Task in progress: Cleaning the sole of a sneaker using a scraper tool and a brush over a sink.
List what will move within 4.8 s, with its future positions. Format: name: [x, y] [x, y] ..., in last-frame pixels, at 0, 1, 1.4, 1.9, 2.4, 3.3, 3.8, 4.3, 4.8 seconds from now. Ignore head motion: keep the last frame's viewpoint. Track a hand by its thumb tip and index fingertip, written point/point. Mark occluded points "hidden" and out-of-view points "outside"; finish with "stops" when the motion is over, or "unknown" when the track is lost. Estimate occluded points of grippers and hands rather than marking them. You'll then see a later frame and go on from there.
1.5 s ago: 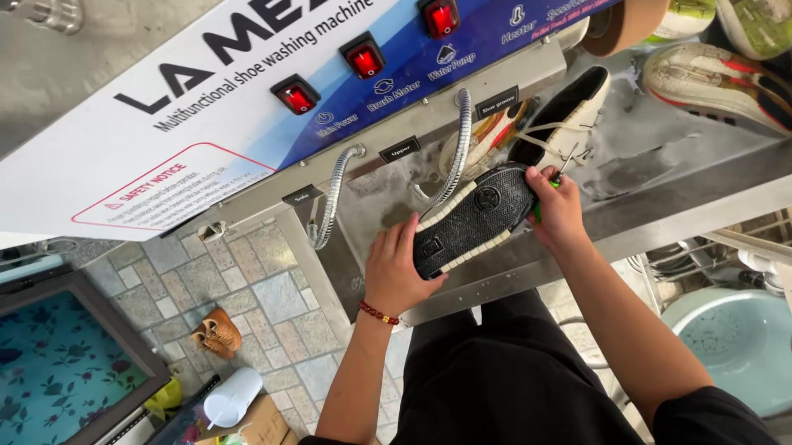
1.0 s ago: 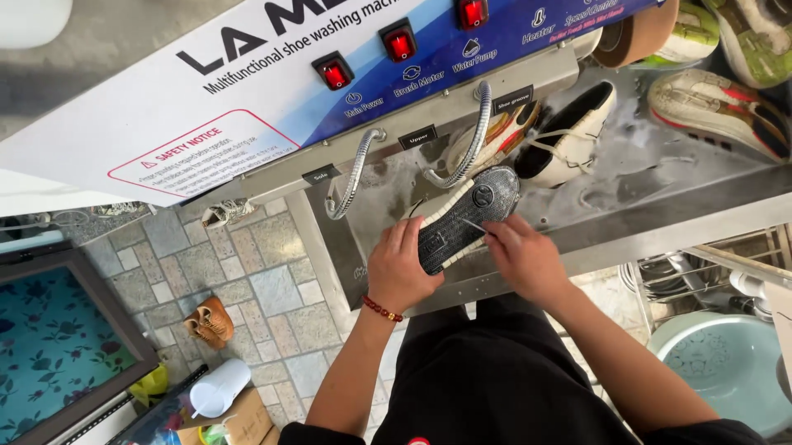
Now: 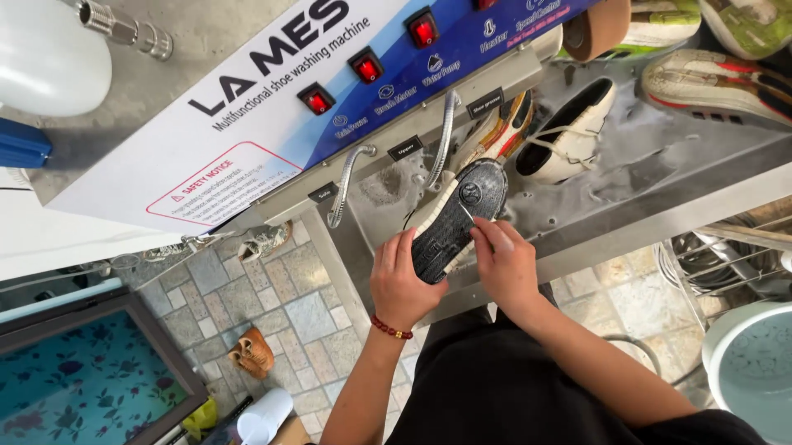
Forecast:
white sneaker with black sole: [454, 220] [450, 218] [446, 224] [448, 243] [444, 244] [442, 244] [442, 243] [440, 247] [435, 245]
green-handled screwdriver: [476, 225] [478, 209] [479, 242] [481, 251] [474, 263] [470, 258] [483, 251] [472, 256] [463, 247]
left hand: [439, 269]/[414, 223] [432, 269]/[416, 224] [425, 273]/[399, 229] [420, 292]/[390, 254] [423, 295]/[396, 263] [430, 293]/[418, 262] [419, 292]/[397, 259] [419, 297]/[395, 266] [420, 294]/[414, 267]
right hand: [474, 231]/[473, 220] [472, 209]/[472, 201] [472, 245]/[475, 236] [476, 259]/[482, 249] [470, 269]/[470, 255] [462, 258]/[465, 253] [476, 252]/[481, 244] [464, 258]/[467, 248] [459, 247]/[462, 247]

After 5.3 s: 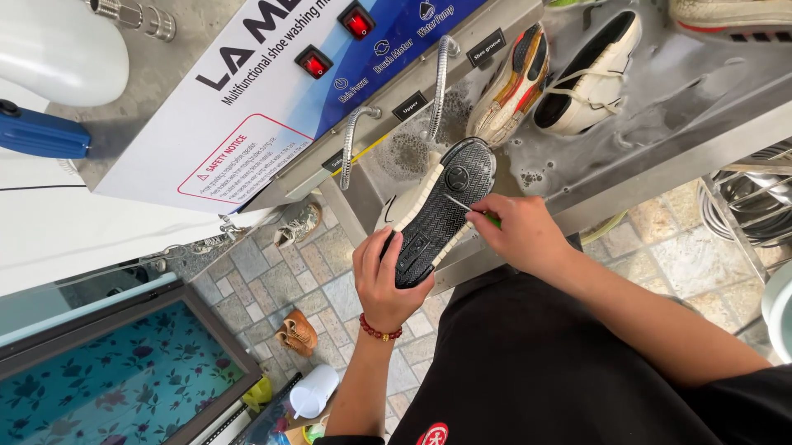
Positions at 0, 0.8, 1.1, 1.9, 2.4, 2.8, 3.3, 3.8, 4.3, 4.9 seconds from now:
white sneaker with black sole: [441, 213] [449, 219] [438, 212] [463, 197] [444, 172] [408, 186] [415, 190] [415, 191] [399, 219] [420, 211]
green-handled screwdriver: [478, 214] [486, 187] [483, 207] [588, 134] [551, 124] [503, 185] [430, 216] [434, 207] [438, 219] [445, 236]
left hand: [423, 262]/[398, 233] [440, 267]/[422, 238] [431, 262]/[399, 240] [432, 256]/[391, 214] [428, 238]/[382, 185] [433, 250]/[371, 213] [441, 249]/[380, 231] [413, 245]/[382, 218] [368, 208]/[364, 181] [377, 222]/[368, 202]
right hand: [471, 215]/[474, 209] [479, 190]/[486, 188] [475, 215]/[481, 208] [542, 140]/[570, 153] [494, 140]/[539, 153] [444, 181]/[486, 203] [391, 228]/[435, 232] [408, 218]/[437, 205] [424, 258]/[436, 237] [453, 243]/[446, 232]

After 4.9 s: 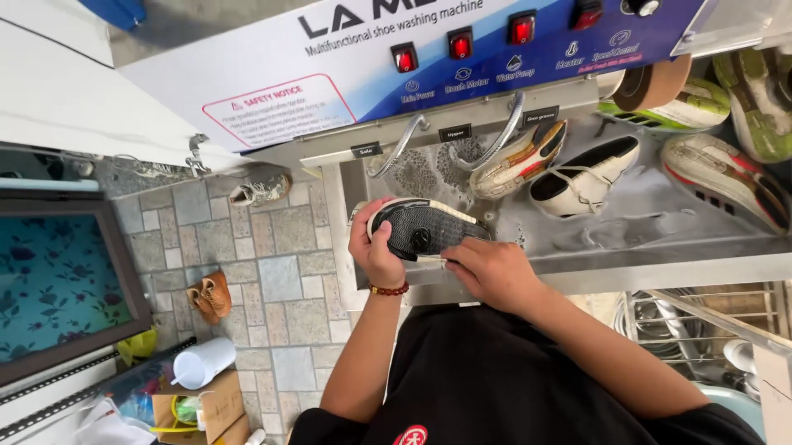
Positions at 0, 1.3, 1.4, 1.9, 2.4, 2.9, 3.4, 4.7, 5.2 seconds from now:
white sneaker with black sole: [427, 229] [422, 225] [421, 222] [425, 235] [414, 245] [449, 242] [459, 240] [451, 229] [443, 230]
green-handled screwdriver: [445, 258] [441, 242] [441, 241] [435, 267] [484, 264] [546, 238] [549, 239] [477, 281] [473, 279]
left hand: [385, 224]/[382, 203] [387, 226]/[383, 204] [377, 222]/[373, 201] [361, 236]/[364, 213] [330, 247]/[333, 224] [418, 294]/[372, 217] [447, 296]/[414, 258] [451, 287]/[411, 260] [451, 281]/[419, 265]
right hand: [450, 267]/[448, 255] [443, 267]/[436, 255] [443, 259]/[442, 246] [440, 279]/[435, 266] [470, 264]/[475, 254] [550, 216]/[538, 221] [540, 227]/[540, 225] [484, 285]/[485, 273] [477, 292]/[483, 285]

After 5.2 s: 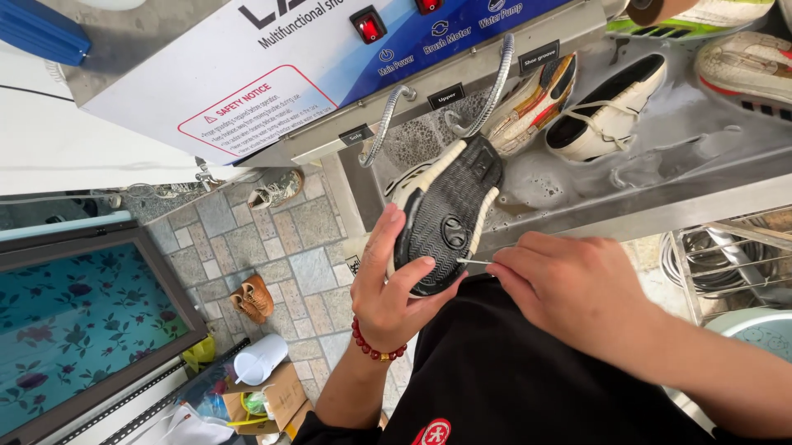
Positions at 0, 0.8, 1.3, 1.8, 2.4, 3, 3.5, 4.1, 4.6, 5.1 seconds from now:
white sneaker with black sole: [447, 214] [461, 214] [468, 216] [427, 226] [359, 264] [403, 261] [397, 283] stops
green-handled screwdriver: [490, 263] [500, 258] [509, 237] [568, 195] [539, 153] [454, 193] [453, 230] [441, 264] [407, 289] [389, 318]
left hand: [465, 269]/[424, 258] [468, 270]/[425, 261] [472, 273]/[432, 266] [428, 276]/[385, 268] [377, 304]/[336, 309] [398, 310]/[360, 304] [379, 334]/[348, 285] [385, 321]/[357, 275] [379, 326]/[354, 270] [370, 326]/[346, 290]
right hand: [496, 278]/[502, 269] [503, 265]/[506, 256] [508, 250]/[513, 244] [564, 205]/[561, 185] [541, 165]/[537, 161] [453, 195]/[446, 185] [448, 236]/[449, 223] [441, 273]/[436, 255] [411, 297]/[408, 284] [397, 326]/[392, 313]

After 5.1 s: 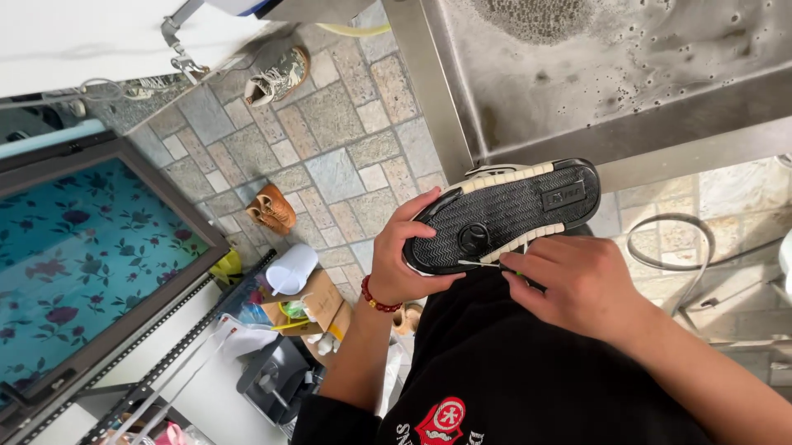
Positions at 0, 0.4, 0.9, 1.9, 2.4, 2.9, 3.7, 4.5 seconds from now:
white sneaker with black sole: [500, 215] [498, 217] [501, 205] [505, 214] [513, 214] [514, 213] [521, 223] [519, 225]
green-handled screwdriver: [501, 267] [502, 264] [499, 264] [549, 254] [530, 276] [547, 265] [557, 234] [559, 257]
left hand: [464, 272]/[432, 229] [469, 270]/[436, 231] [472, 261]/[433, 224] [478, 271]/[440, 238] [475, 274]/[452, 229] [467, 269]/[446, 213] [477, 271]/[469, 215] [465, 274]/[464, 216]
right hand: [513, 277]/[508, 261] [521, 279]/[509, 261] [504, 277]/[501, 267] [543, 264]/[549, 247] [528, 291]/[530, 271] [544, 276]/[552, 261] [582, 259]/[593, 265] [555, 265]/[562, 253]

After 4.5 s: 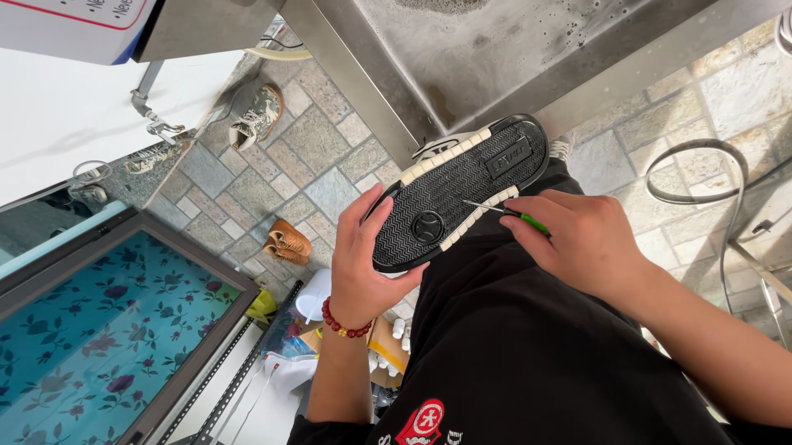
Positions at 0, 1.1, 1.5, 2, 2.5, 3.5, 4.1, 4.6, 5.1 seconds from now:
white sneaker with black sole: [458, 193] [453, 205] [455, 200] [455, 197] [456, 198] [453, 201] [445, 205] stops
green-handled screwdriver: [511, 214] [509, 167] [488, 209] [493, 205] [498, 202] [505, 189] [497, 164] [485, 185] [506, 152]
left hand: [425, 258]/[390, 199] [428, 266]/[393, 210] [425, 265]/[387, 206] [428, 261]/[389, 201] [428, 264]/[381, 201] [426, 265]/[381, 206] [422, 265]/[379, 202] stops
right hand: [509, 223]/[513, 209] [508, 180]/[512, 165] [491, 221]/[492, 206] [504, 194]/[494, 185] [500, 211]/[498, 198] [502, 201]/[502, 181] [489, 173]/[494, 153] [481, 198]/[481, 180] [495, 160]/[499, 140]

